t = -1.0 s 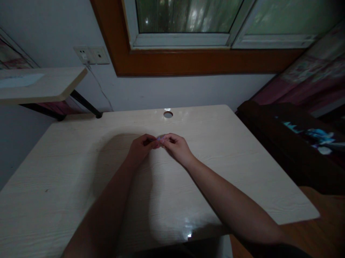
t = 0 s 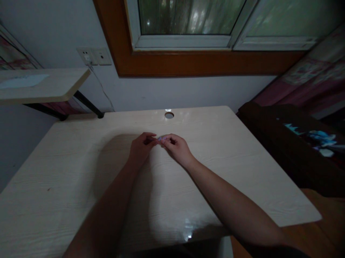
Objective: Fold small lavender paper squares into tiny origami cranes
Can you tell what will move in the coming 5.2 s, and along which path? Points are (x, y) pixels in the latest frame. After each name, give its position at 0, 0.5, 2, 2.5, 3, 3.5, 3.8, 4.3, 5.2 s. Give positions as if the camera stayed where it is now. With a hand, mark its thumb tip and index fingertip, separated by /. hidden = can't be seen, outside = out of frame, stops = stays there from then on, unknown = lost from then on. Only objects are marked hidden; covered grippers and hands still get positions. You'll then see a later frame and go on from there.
left hand: (159, 142)/(155, 136) (160, 144)/(156, 136) (161, 146)/(158, 136) (160, 144)/(159, 143) (158, 142)/(155, 137) (153, 137)/(151, 135) (155, 138)/(152, 136) (155, 140)/(153, 136) (151, 137)/(150, 134)
right hand: (162, 140)/(162, 141) (161, 141)/(161, 144) (163, 139)/(163, 141) (163, 141)/(162, 141) (166, 139)/(164, 140) (168, 136)/(165, 137) (160, 142)/(160, 139) (162, 141)/(161, 141) (162, 140)/(162, 140)

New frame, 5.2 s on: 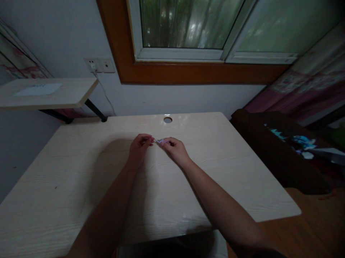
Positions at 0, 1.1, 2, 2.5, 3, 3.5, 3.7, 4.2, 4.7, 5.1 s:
left hand: (152, 139)/(151, 137) (154, 141)/(155, 140) (157, 144)/(157, 144) (157, 144)/(157, 144) (156, 142)/(154, 143) (156, 144)/(154, 144) (157, 144)/(156, 142) (158, 146)/(157, 146) (159, 146)/(158, 146) (157, 144)/(155, 144)

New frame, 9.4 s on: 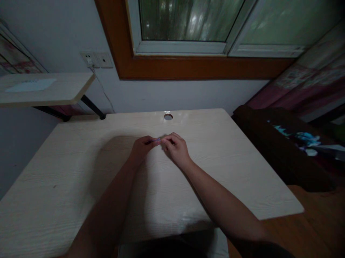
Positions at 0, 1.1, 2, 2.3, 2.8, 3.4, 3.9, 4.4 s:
left hand: (159, 143)/(158, 142) (159, 142)/(163, 136) (161, 143)/(163, 139) (158, 141)/(161, 139) (158, 142)/(158, 140) (157, 141)/(154, 134) (157, 140)/(155, 135) (159, 143)/(157, 138)
right hand: (164, 139)/(163, 142) (162, 139)/(162, 141) (165, 141)/(163, 142) (164, 141)/(163, 142) (164, 141)/(161, 141) (159, 143)/(160, 141) (160, 145)/(160, 139) (163, 141)/(159, 140)

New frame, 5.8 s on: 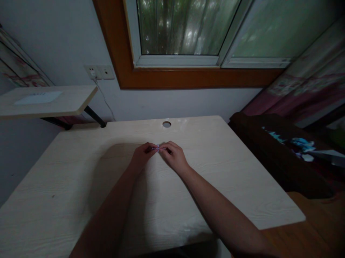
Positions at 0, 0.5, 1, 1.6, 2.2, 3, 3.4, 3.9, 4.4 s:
lavender origami paper crane: (158, 148) (159, 147) (159, 147) (158, 148) (158, 147) (156, 146) (160, 141) (178, 130) (180, 129)
left hand: (158, 150)/(158, 148) (157, 149)/(156, 146) (156, 148)/(155, 147) (156, 148)/(154, 147) (157, 149)/(156, 146) (155, 147)/(154, 145) (155, 147)/(152, 139) (153, 145)/(151, 139) (152, 145)/(152, 141)
right hand: (161, 149)/(159, 149) (162, 148)/(160, 148) (162, 147)/(160, 147) (161, 148)/(159, 148) (161, 148)/(159, 148) (163, 146)/(162, 146) (168, 142)/(166, 143) (182, 134)/(181, 135) (183, 135)/(183, 135)

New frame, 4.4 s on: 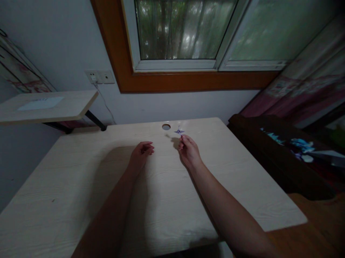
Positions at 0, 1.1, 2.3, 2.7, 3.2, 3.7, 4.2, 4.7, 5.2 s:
lavender origami paper crane: (179, 132) (160, 153) stops
left hand: (152, 148)/(152, 144) (158, 155)/(157, 148) (158, 153)/(156, 149) (158, 154)/(158, 152) (157, 153)/(158, 152) (157, 153)/(158, 152) (157, 153)/(158, 153) stops
right hand: (182, 137)/(182, 137) (166, 151)/(166, 152) (162, 152)/(161, 153) (161, 153)/(160, 154) stops

